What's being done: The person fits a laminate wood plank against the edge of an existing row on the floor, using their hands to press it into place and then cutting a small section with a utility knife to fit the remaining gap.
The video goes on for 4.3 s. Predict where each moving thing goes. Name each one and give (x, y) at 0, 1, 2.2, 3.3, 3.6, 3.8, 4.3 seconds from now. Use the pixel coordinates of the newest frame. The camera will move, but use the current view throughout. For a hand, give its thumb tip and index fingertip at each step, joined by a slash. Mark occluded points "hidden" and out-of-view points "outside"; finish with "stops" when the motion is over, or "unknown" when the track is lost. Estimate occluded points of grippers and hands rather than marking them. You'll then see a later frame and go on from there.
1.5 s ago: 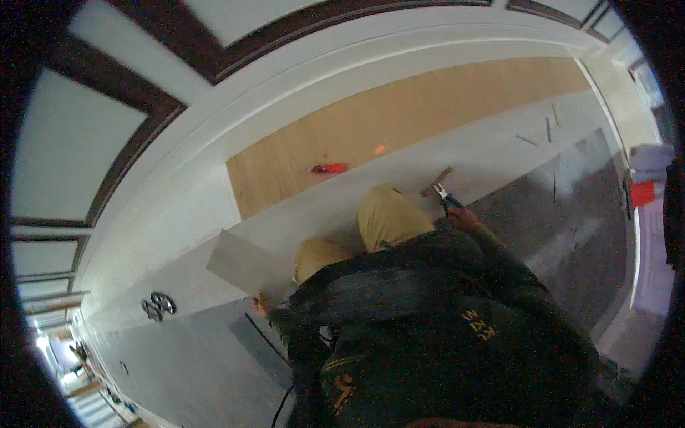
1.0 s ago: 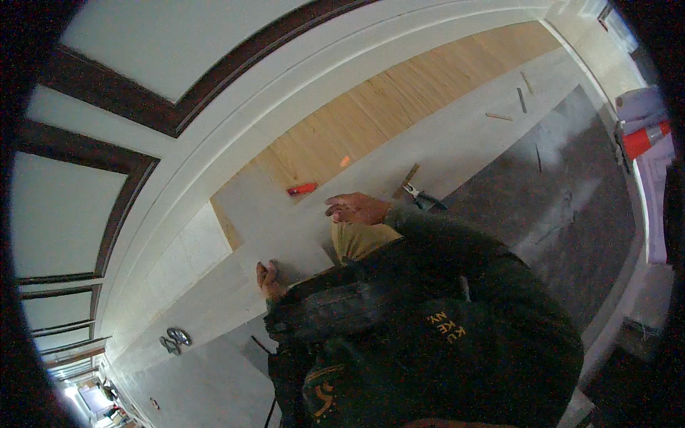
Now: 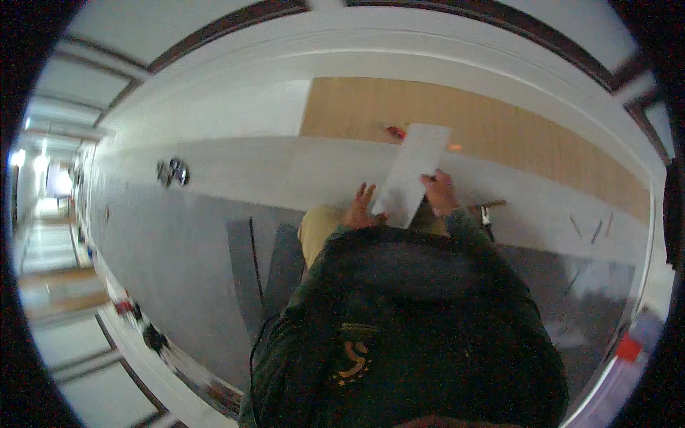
short grey plank offcut: (411, 174) (407, 166) (327, 161) stops
wood-grain laminate plank: (283, 267) (290, 303) (264, 249) (271, 229) (271, 220) (272, 206) (277, 181)
left hand: (384, 216)/(370, 185) (296, 296)/(303, 296) (279, 266)/(282, 265) (237, 275)/(237, 274) (238, 263)/(240, 266) (237, 242)/(242, 245) (248, 208)/(252, 215)
right hand: (419, 178)/(422, 176) (417, 166)/(420, 154) (304, 197)/(310, 166) (298, 200)/(307, 192) (353, 173)/(360, 157) (350, 167)/(353, 148) (354, 170)/(358, 150)

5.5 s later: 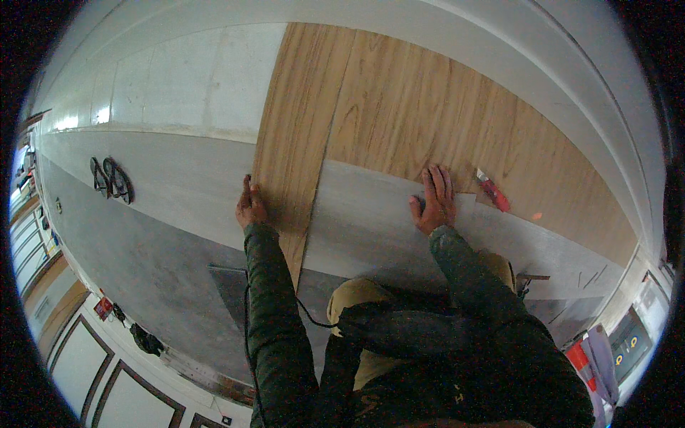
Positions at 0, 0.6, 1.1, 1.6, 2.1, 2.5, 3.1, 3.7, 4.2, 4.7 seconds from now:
wood-grain laminate plank: (293, 150) (284, 150) (293, 150) (285, 155) (288, 152) (281, 155) (287, 157) (294, 157) (300, 160) (306, 163)
left hand: (253, 188)/(246, 179) (246, 187)/(238, 180) (253, 189)/(248, 181) (249, 186)/(241, 178) (274, 150)/(245, 136) (321, 112)/(280, 88) (323, 138)/(285, 119) (328, 171)/(276, 144) (334, 179)/(282, 149) (328, 197)/(285, 159)
right hand: (413, 199)/(424, 171) (410, 194)/(421, 166) (412, 196)/(423, 168) (412, 195)/(422, 168) (415, 195)/(424, 168) (413, 199)/(423, 170) (418, 196)/(426, 168) (419, 194)/(429, 166) (346, 111)/(337, 81) (350, 121)/(342, 88)

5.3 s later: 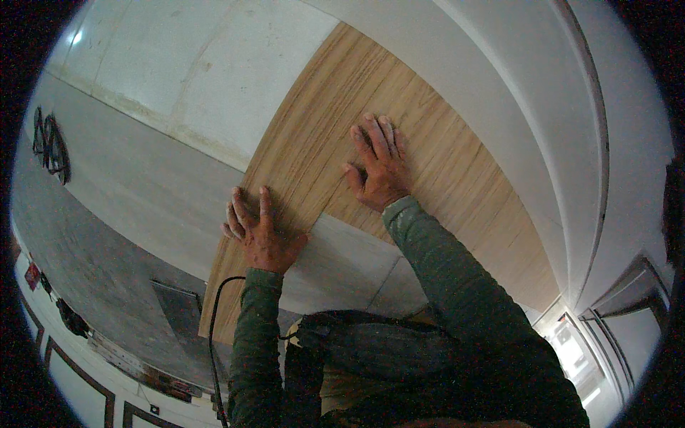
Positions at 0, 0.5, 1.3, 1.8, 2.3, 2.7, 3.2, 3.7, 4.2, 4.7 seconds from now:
right hand: (348, 167)/(355, 131) (346, 168)/(352, 131) (343, 170)/(349, 133) (344, 172)/(351, 136) (351, 169)/(355, 134) (361, 160)/(358, 129) (359, 153)/(354, 126) (355, 157)/(352, 129) (353, 164)/(352, 133) unknown

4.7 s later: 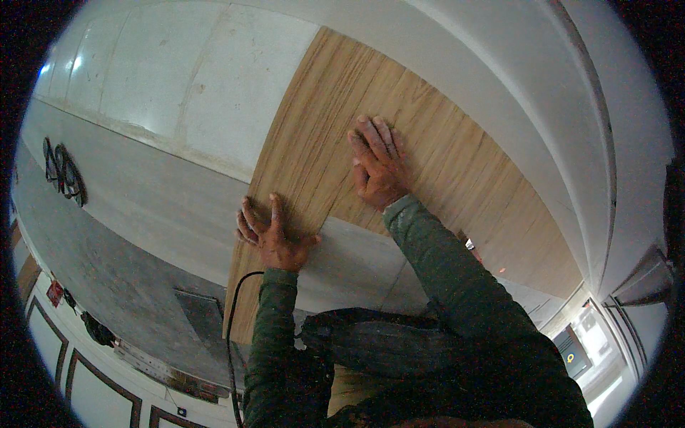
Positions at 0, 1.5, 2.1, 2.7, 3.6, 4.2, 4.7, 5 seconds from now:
left hand: (319, 236)/(276, 194) (313, 236)/(264, 192) (312, 237)/(265, 194) stops

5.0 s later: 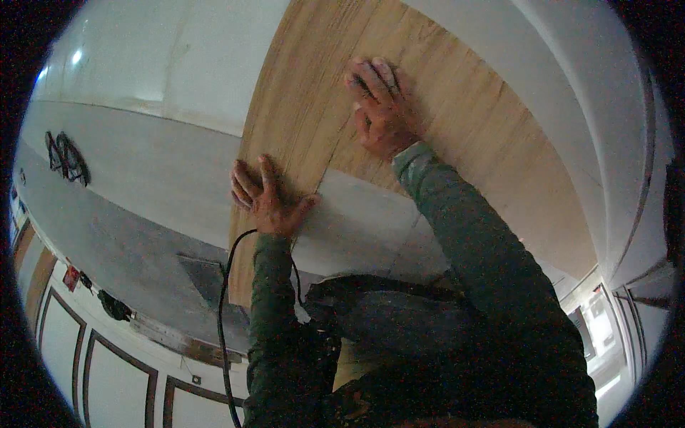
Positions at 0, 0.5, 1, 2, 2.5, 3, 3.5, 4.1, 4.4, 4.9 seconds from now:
short grey plank offcut: (371, 219) (371, 219) (371, 219) (371, 219) (371, 219) (371, 219) (371, 219) (371, 219) (371, 219) (431, 262)
right hand: (358, 112)/(350, 80) (361, 104)/(350, 79) (356, 105)/(348, 79) (356, 113)/(354, 85) (364, 107)/(360, 76) (368, 101)/(359, 71) (358, 99)/(356, 68) (396, 220)/(394, 198) (420, 260)/(420, 249) (414, 244)/(455, 228)

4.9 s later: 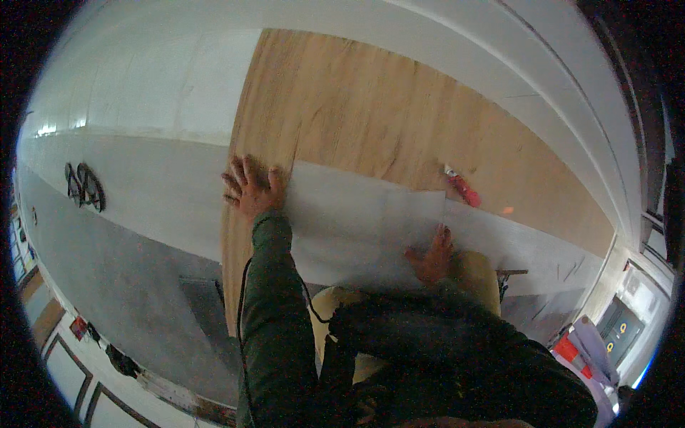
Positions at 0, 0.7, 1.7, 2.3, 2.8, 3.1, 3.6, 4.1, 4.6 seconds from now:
short grey plank offcut: (412, 235) (399, 226) hidden (262, 168) (255, 176) (248, 187) (247, 192) stops
wood-grain laminate plank: (262, 158) (264, 166) (265, 143) stops
right hand: (409, 252)/(444, 225) (431, 226)/(438, 216) (336, 181)/(342, 154) (318, 190)/(326, 163) (312, 193)/(320, 174) (308, 205)/(314, 188) (311, 198)/(316, 180) stops

